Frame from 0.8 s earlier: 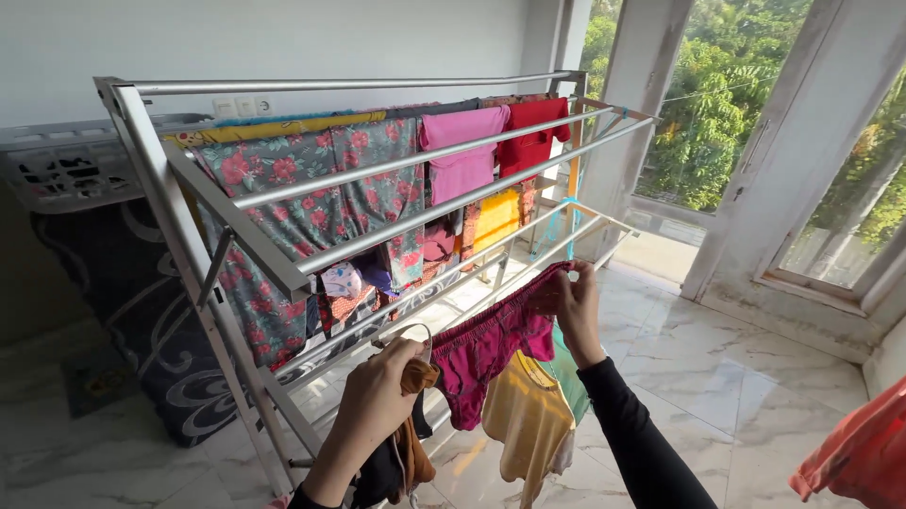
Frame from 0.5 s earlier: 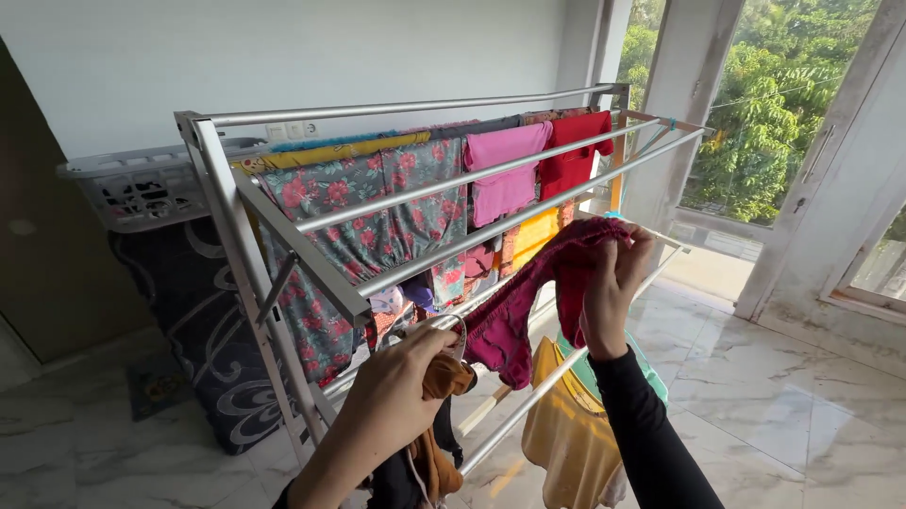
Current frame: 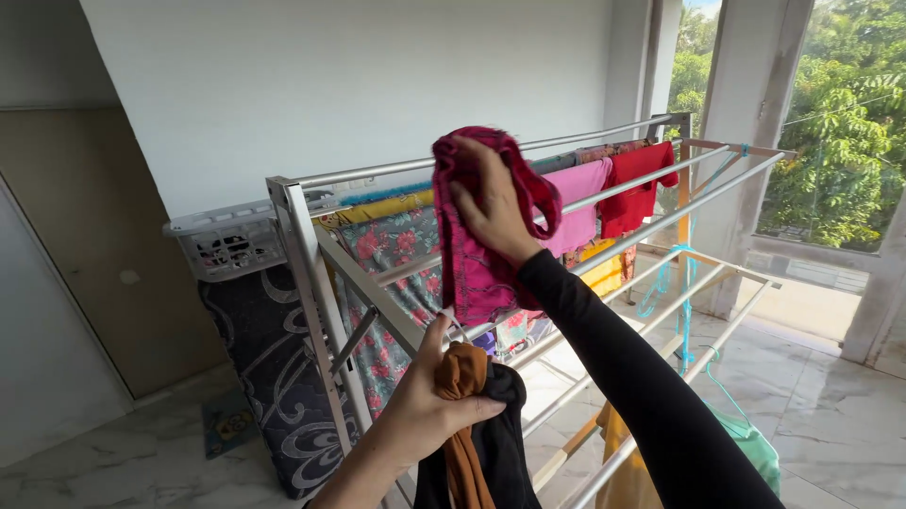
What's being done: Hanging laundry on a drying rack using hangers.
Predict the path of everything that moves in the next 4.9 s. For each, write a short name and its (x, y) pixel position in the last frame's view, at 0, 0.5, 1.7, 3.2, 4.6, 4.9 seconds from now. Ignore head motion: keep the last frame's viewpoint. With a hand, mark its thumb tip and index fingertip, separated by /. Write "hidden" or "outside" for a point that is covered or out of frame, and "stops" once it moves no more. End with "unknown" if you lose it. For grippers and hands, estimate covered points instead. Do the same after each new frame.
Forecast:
magenta underwear: (481, 240) (423, 296) stops
black underwear: (498, 443) (296, 366) (486, 381) (691, 414) hidden outside
rust-brown underwear: (463, 431) (255, 386) (379, 465) (442, 498) outside outside
dusty pink underwear: hidden (346, 448) (451, 476) outside outside outside
left hand: (497, 404)/(445, 313) (278, 326)/(272, 273) (409, 371)/(390, 320) (432, 454)/(430, 441) outside outside
right hand: (458, 186)/(459, 139) (424, 268)/(397, 256) (515, 270)/(501, 271) (701, 334)/(678, 334) outside outside

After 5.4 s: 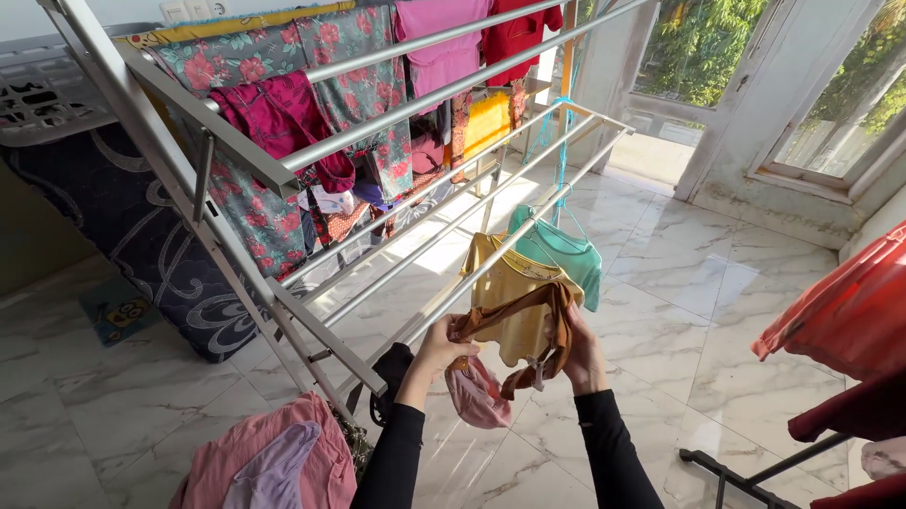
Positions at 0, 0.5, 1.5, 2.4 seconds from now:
rust-brown underwear: (538, 311) (561, 291) (485, 311) (461, 344)
dusty pink underwear: (477, 394) (442, 364) (448, 427) (434, 439)
left hand: (479, 349)/(470, 320) (424, 329)/(430, 313) (452, 361)/(443, 355) (447, 369)/(439, 362)
right hand: (573, 310)/(559, 293) (583, 278)/(578, 248) (503, 318)/(474, 290) (430, 309)/(432, 305)

